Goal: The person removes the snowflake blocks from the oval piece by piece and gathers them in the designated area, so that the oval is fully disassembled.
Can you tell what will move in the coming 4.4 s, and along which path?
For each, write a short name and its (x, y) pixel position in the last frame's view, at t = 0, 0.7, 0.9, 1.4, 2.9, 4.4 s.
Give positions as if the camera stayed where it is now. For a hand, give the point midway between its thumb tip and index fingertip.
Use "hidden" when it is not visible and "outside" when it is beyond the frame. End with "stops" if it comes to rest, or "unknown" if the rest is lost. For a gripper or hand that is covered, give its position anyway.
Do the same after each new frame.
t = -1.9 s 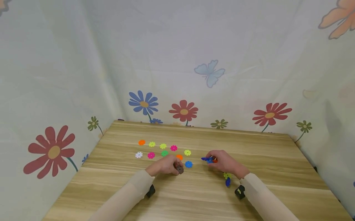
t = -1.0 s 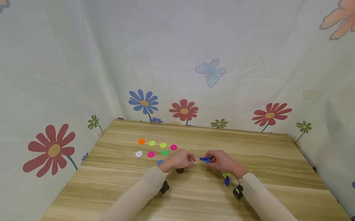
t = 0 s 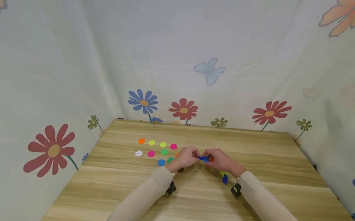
dark blue snowflake block: (201, 158) (199, 158) (200, 157) (197, 157) (187, 170) (186, 173)
left hand: (196, 158) (196, 158) (197, 158) (194, 157) (185, 169) (183, 173)

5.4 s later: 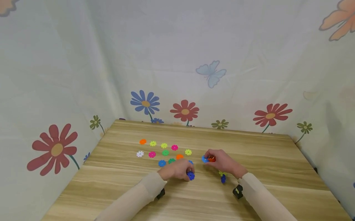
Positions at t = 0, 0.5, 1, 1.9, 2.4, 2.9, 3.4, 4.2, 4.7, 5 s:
light blue snowflake block: (205, 160) (203, 160) (204, 160) (200, 159) (198, 159) (198, 159) (195, 158) (197, 165) (199, 168) (199, 168)
left hand: (188, 176) (189, 176) (193, 169) (196, 160) (196, 158) (195, 158) (192, 155) (194, 165) (195, 168) (195, 168)

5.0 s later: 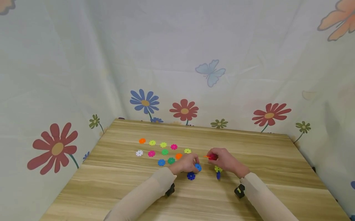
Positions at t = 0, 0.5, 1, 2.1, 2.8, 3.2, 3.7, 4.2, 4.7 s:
orange snowflake block: (209, 156) (208, 156) (208, 156) (201, 157) (200, 157) (199, 157) (192, 145) (186, 144) (195, 154)
pink snowflake block: (213, 157) (212, 157) (212, 157) (206, 157) (205, 157) (204, 157) (205, 155) (206, 158) (205, 158)
left hand: (194, 167) (193, 166) (192, 161) (196, 158) (195, 158) (197, 157) (190, 147) (184, 144) (192, 153)

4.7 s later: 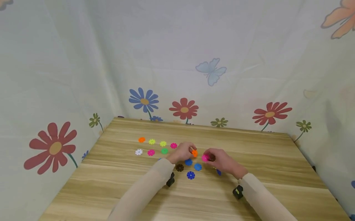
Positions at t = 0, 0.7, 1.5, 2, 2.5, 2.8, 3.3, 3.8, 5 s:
pink snowflake block: (205, 158) (204, 158) (202, 158) (202, 158) (200, 158) (200, 158) stops

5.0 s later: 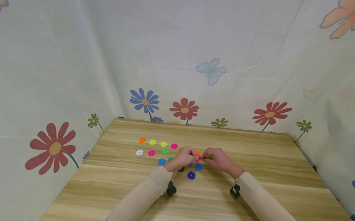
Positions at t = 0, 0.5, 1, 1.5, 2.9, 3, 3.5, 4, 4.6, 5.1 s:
pink snowflake block: (198, 158) (197, 158) (196, 156) (188, 150) (173, 172) stops
left hand: (193, 156) (193, 156) (194, 156) (186, 148) (173, 164) (177, 162) (195, 157) (197, 157) (197, 158) (195, 155)

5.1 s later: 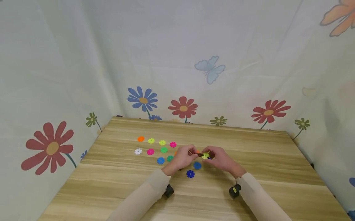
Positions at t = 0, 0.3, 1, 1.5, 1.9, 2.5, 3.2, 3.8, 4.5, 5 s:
brown snowflake block: (200, 155) (199, 155) (197, 156) (196, 155) (190, 153) (170, 150) (152, 156) (151, 160) stops
left hand: (194, 154) (193, 155) (197, 156) (195, 155) (190, 153) (170, 148) (149, 156) (149, 159) (161, 153) (181, 151)

